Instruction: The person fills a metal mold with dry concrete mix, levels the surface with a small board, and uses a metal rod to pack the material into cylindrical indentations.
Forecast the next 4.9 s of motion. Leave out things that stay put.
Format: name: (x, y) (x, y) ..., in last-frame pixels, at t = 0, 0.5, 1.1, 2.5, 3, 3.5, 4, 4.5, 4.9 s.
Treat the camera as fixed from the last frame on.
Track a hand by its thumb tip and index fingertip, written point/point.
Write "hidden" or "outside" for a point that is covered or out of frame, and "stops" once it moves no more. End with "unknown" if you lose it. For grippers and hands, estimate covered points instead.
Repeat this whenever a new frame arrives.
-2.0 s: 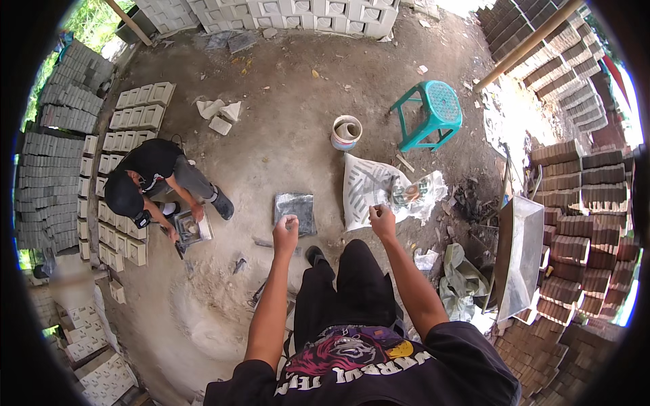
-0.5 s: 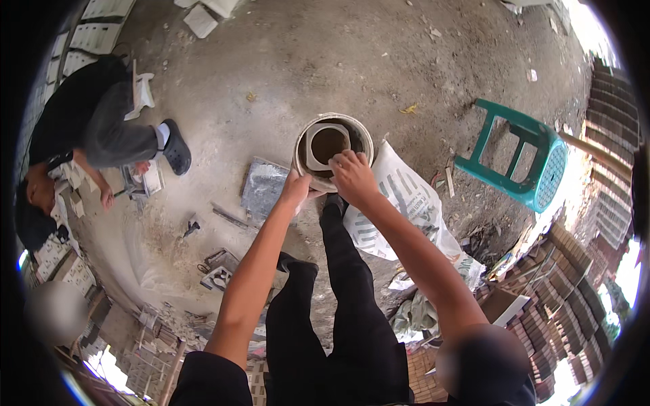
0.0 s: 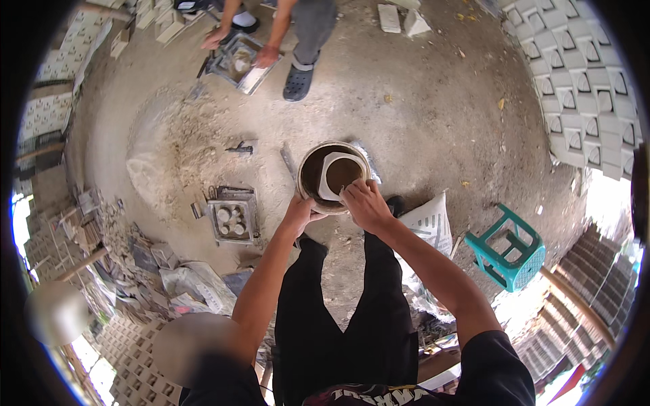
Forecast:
white plastic paint bucket: (333, 178) (243, 217) (235, 238) (186, 211) (183, 213) (204, 235) (297, 227) (400, 203) (417, 181)
white plastic water scoop: (342, 177) (217, 228) (212, 247) (129, 170) (146, 213) (186, 244) (297, 226) (407, 204) (423, 180)
left hand: (316, 203)/(316, 186) (242, 242)/(241, 225) (242, 261)/(240, 249) (199, 224)/(201, 218) (196, 221)/(196, 212) (220, 253)/(218, 241) (300, 250)/(291, 234) (380, 223)/(365, 206) (383, 184)/(376, 174)
right hand: (351, 206)/(346, 199) (258, 238)/(252, 235) (246, 249)/(243, 250) (144, 170)/(143, 168) (167, 215)/(165, 215) (217, 250)/(210, 246) (325, 241)/(331, 232) (409, 219)/(411, 209) (413, 196)/(413, 192)

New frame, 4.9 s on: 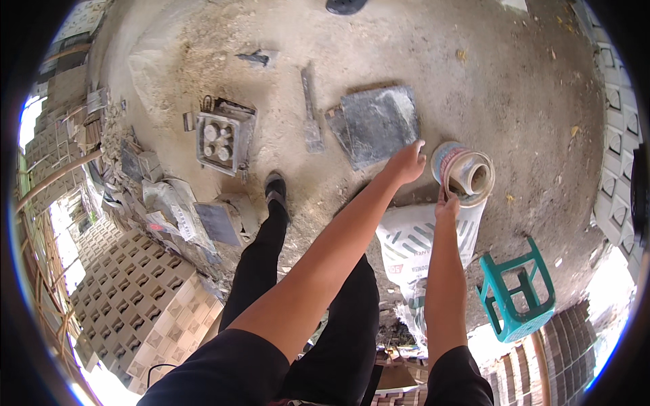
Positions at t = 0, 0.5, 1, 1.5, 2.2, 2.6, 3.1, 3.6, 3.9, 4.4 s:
left hand: (425, 159)/(420, 141) (430, 199)/(426, 194) (215, 391)/(216, 373) (109, 355)/(111, 349) (51, 287)/(52, 278) (41, 210)/(46, 201) (192, 138)/(195, 139) (214, 131)/(217, 134) (215, 127)/(217, 130) (214, 122)/(215, 127)
right hand: (451, 189)/(452, 185) (435, 222)/(432, 224) outside (117, 397)/(126, 396) (57, 266)/(55, 234) (79, 199)/(93, 177) (236, 146)/(250, 147) (260, 140)/(260, 147) (261, 141)/(261, 144) (261, 130)/(263, 142)

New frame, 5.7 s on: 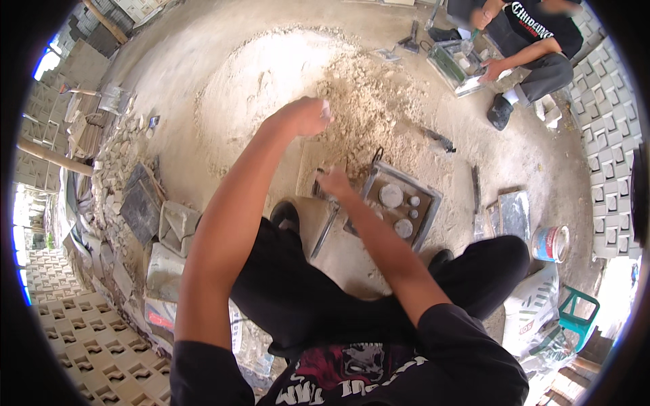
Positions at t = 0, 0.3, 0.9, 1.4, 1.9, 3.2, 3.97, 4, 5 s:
small wooden float board with handle: (319, 173) (329, 169) (336, 151) (378, 136) (384, 76) (370, 125) (408, 142) (411, 140) (361, 73)
left hand: (330, 121)/(324, 117) (341, 84)/(333, 79) (319, 97)/(311, 89) (318, 85)/(312, 76) (329, 85)/(321, 78) (325, 87)/(319, 81) (334, 85)/(329, 77) (334, 86)/(330, 78) (306, 79)/(302, 70)
right hand: (317, 172)/(328, 176) (320, 167)/(328, 175) (334, 133)/(335, 141) (359, 123)/(366, 129) (382, 91)/(383, 93) (363, 114)/(375, 114) (398, 135)/(407, 139) (397, 135)/(406, 140) (362, 91)/(363, 91)

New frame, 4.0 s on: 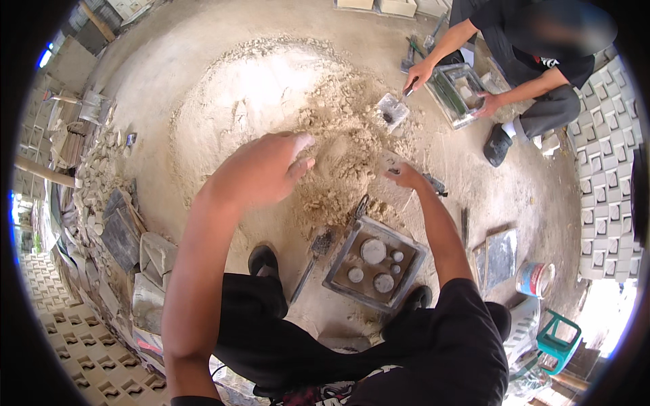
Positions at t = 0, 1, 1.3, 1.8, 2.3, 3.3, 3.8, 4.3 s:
small wooden float board with handle: (393, 180) (341, 108) (329, 125) (354, 133) (377, 170) (384, 186) (379, 185) (391, 231)
left hand: (303, 165)/(298, 146) (265, 161)/(262, 141) (269, 149)/(267, 130) (253, 162)/(248, 143) (274, 165)/(268, 147) (325, 165)/(319, 145) (311, 166)/(303, 147) (332, 188)/(314, 185)
right hand: (378, 174)/(388, 179) (341, 131)/(342, 130) (316, 149)/(315, 145) (355, 150)/(356, 146) (372, 160)/(382, 163) (376, 173)/(391, 179) (369, 184)/(385, 184) (394, 235)/(409, 232)

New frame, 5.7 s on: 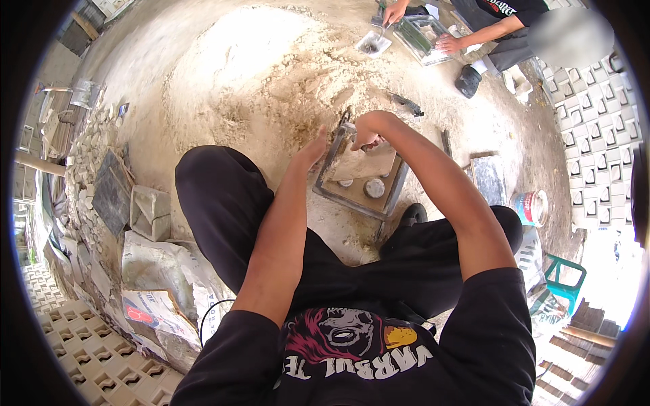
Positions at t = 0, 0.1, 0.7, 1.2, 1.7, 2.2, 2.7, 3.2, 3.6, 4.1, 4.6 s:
small wooden float board with handle: (364, 159) (361, 162) (359, 168) (377, 112) (354, 103) (367, 100) (390, 132) (369, 170) (372, 147) (380, 136) (373, 98)
left hand: (321, 127)/(328, 146) (318, 128)/(324, 147) (316, 127)/(324, 148) (315, 127)/(319, 140) (328, 133)/(325, 135) (327, 134)/(325, 136) (314, 111)/(321, 117) (327, 117)/(330, 128) (321, 115)/(323, 125) (322, 125)/(320, 133) (301, 80)/(311, 87)
right hand: (354, 153)/(374, 147) (352, 158)/(371, 151) (345, 161)/(355, 154) (372, 98)/(392, 108) (349, 94)/(365, 97) (359, 88)/(376, 96) (393, 108)/(401, 133) (380, 161)/(373, 173) (382, 135)/(383, 133) (399, 113)/(394, 129) (373, 80)/(387, 94)

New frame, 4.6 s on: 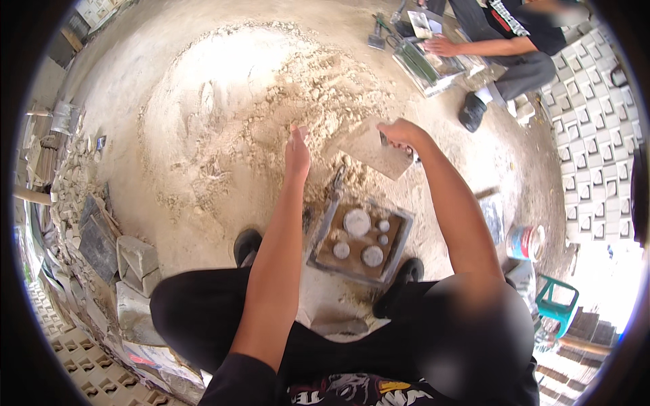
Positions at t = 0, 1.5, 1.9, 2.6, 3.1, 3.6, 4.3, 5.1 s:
small wooden float board with handle: (377, 148) (426, 247) (419, 258) (392, 155) (351, 144) (399, 156) (367, 231) (394, 205)
left hand: (292, 127)/(304, 130) (379, 194)/(374, 198) (382, 201)/(380, 202) (281, 146)/(298, 143) (270, 149)/(283, 146) (299, 151)/(313, 152) (328, 184)/(328, 196) (314, 182)/(314, 184)
right hand: (377, 127)/(392, 143) (420, 248)/(431, 243) (403, 250)/(411, 243) (389, 138)/(409, 148) (339, 131)/(354, 132) (400, 150)/(410, 150) (377, 249)/(385, 234) (406, 219)/(417, 209)

